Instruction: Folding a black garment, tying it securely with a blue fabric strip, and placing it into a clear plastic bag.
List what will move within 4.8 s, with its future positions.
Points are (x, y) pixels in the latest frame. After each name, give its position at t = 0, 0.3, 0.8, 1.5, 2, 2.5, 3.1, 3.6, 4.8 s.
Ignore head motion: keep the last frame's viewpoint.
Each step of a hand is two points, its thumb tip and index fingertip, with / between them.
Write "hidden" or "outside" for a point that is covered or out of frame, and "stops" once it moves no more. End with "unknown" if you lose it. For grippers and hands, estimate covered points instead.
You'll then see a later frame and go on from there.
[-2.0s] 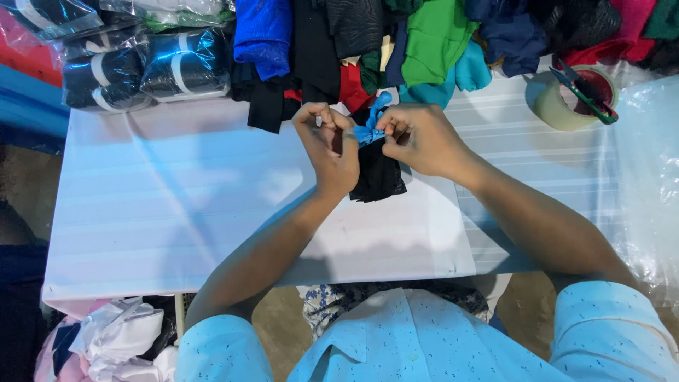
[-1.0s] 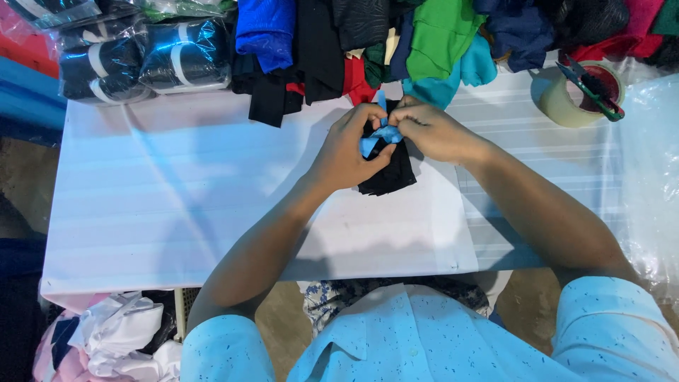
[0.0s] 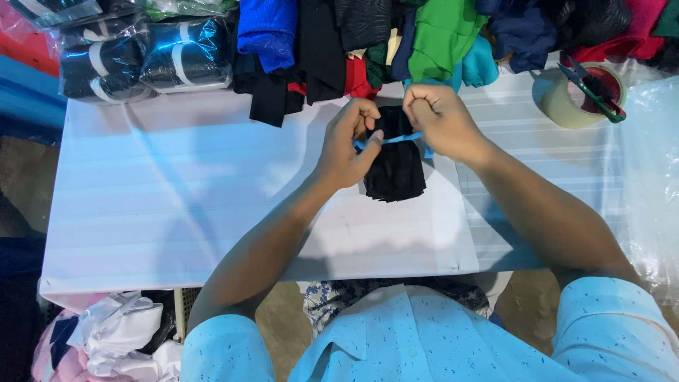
rolled black garment: (394, 153) (392, 152) (390, 145) (398, 144) (394, 146) (395, 148) (392, 150) (380, 148) (380, 149)
blue fabric strip: (393, 140) (384, 142) (389, 134) (387, 132) (384, 132) (380, 134) (384, 138) (377, 138) (382, 124)
left hand: (381, 129)/(379, 117) (363, 120)/(366, 125) (366, 125)/(356, 127) (376, 123)/(366, 134) (371, 114)/(377, 125) (347, 109)/(348, 111) (376, 135)/(364, 135) (352, 135)/(344, 145) (375, 124)/(382, 123)
right hand: (419, 103)/(406, 117) (405, 130)/(410, 128) (449, 128)/(447, 143) (421, 134)/(423, 146) (409, 112)/(406, 122) (397, 118)/(399, 118) (398, 116)/(395, 123) (393, 129)/(387, 132) (391, 124)/(378, 116)

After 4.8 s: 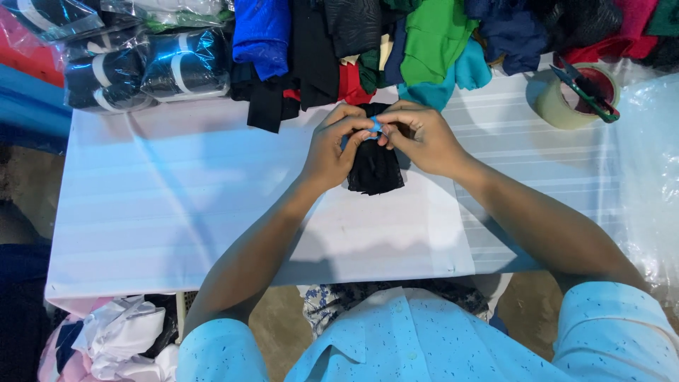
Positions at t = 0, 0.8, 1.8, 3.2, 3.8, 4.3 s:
blue fabric strip: (376, 127) (374, 127) (378, 132) (378, 131) (362, 134) (370, 133)
left hand: (369, 127)/(375, 127) (374, 132)/(377, 106) (381, 134)/(372, 140) (369, 129)/(367, 130) (349, 120)/(347, 123) (356, 128)/(353, 126)
right hand: (384, 127)/(372, 119) (379, 129)/(378, 119) (386, 113)/(385, 115) (378, 133)/(376, 132) (385, 144)/(390, 144) (387, 140)/(391, 133)

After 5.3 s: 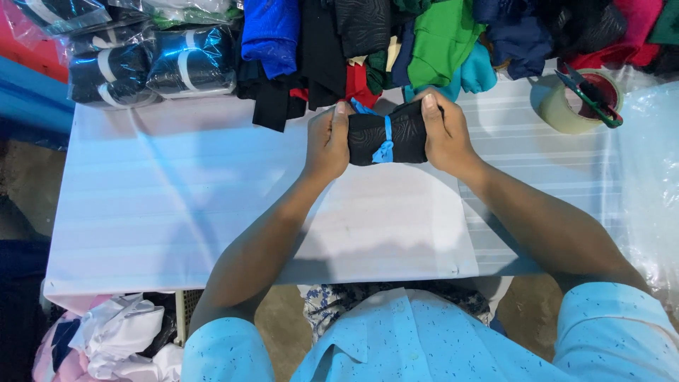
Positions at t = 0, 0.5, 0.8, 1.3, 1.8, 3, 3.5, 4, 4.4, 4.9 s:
rolled black garment: (387, 137) (395, 132) (388, 135) (385, 146) (384, 159) (391, 132) (359, 140) (363, 136) (382, 127) (389, 123)
blue fabric strip: (386, 144) (394, 126) (386, 135) (386, 144) (386, 154) (391, 125) (351, 137) (357, 134) (377, 124) (387, 120)
clear plastic bag: hidden hidden hidden hidden hidden hidden hidden outside outside (567, 126)
left hand: (338, 102)/(350, 134) (395, 145)/(362, 79) (386, 159)/(374, 108) (364, 161)/(360, 137) (363, 172)/(356, 164) (385, 152)/(375, 100) (356, 157)/(365, 128) (364, 148)/(370, 122) (384, 137)/(393, 112) (404, 135)/(406, 95)
right hand: (432, 95)/(410, 113) (427, 90)/(413, 94) (388, 168)/(388, 99) (408, 146)/(395, 125) (404, 173)/(397, 153) (401, 156)/(394, 110) (499, 137)/(510, 121) (598, 133)/(601, 120) (673, 129)/(669, 115) (569, 155)/(565, 128)

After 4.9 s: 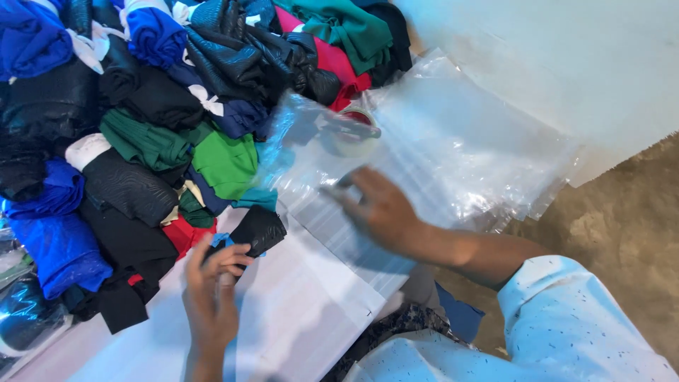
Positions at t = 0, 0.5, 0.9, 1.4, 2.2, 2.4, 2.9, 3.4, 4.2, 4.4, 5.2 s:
clear plastic bag: (334, 175) (247, 274) (191, 351) (173, 361) (164, 375) (171, 374) (167, 364) (151, 367) (169, 347) (164, 338) (152, 343)
left hand: (224, 269)/(211, 233) (143, 321)/(116, 284) outside/(61, 373) (201, 326)/(173, 321) (253, 304)/(252, 315) (250, 301)/(248, 310) (217, 307)/(219, 320) (182, 302)/(181, 311) (265, 299)/(265, 297) (210, 366)/(201, 318) outside/(47, 331)
right hand: (349, 193)/(324, 186) (253, 339)/(238, 340) (266, 311)/(258, 300) (262, 301)/(254, 293) (259, 287)/(241, 270) (254, 288)/(234, 257) (254, 279)/(243, 252) (237, 293)/(238, 294) (228, 357)/(194, 333) (215, 358)/(155, 328) (215, 367)/(149, 309)

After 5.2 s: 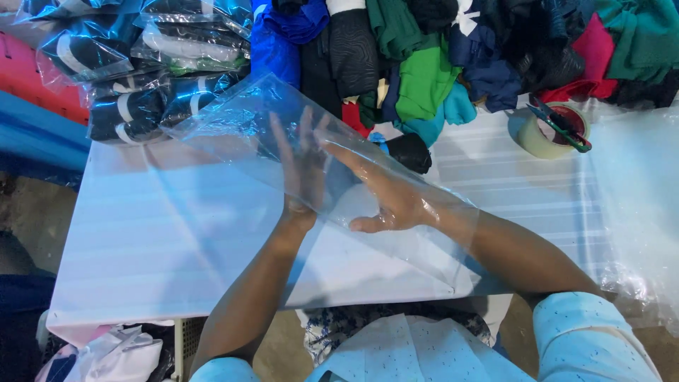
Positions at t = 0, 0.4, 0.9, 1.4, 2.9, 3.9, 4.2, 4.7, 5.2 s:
rolled black garment: (395, 156) (395, 156) (393, 154) (387, 159) (349, 153) (331, 164) (330, 159) (336, 160) (364, 189)
blue fabric strip: (380, 142) (380, 142) (384, 152) (388, 159) (347, 150) (324, 153) (326, 145) (338, 140) (360, 186)
clear plastic bag: (324, 175) (333, 177) (225, 134) (216, 130) (239, 128) (301, 155) (310, 155) (349, 170) (398, 195)
left hand: (297, 211)/(268, 115) (285, 210)/(286, 117) (192, 169)/(193, 112) (187, 157)/(178, 111) (213, 163)/(228, 106) (328, 188)/(276, 116) (338, 201)/(307, 137) (378, 231)/(374, 185) (294, 144)/(314, 139)
right hand: (346, 227)/(329, 151) (350, 238)/(323, 134) (346, 188)/(335, 163) (393, 184)/(378, 130) (384, 157)/(354, 128) (347, 211)/(328, 133) (350, 210)/(342, 135) (354, 190)/(362, 148) (376, 216)/(372, 183)

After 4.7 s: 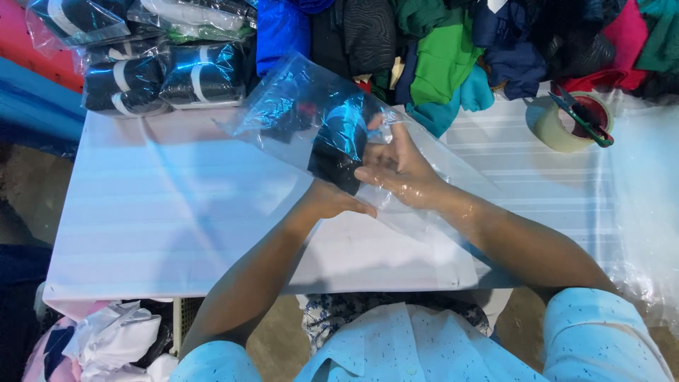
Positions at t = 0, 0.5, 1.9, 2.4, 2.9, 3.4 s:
rolled black garment: (342, 143) (370, 175) (349, 174) (341, 174) stops
blue fabric strip: (345, 122) (367, 171) (355, 165) (349, 167) (346, 166) (346, 161)
clear plastic bag: (355, 154) (405, 182) (414, 194) stops
left hand: (382, 219)/(380, 171) (298, 124)/(319, 120) (352, 160)/(340, 119) (339, 155)/(339, 118) (360, 190)/(355, 126) (352, 172)/(353, 124)
right hand: (360, 175)/(370, 131) (382, 204)/(379, 169) (371, 215)/(368, 192) (373, 213)/(372, 195) (382, 217)/(363, 193) (378, 214)/(358, 185)

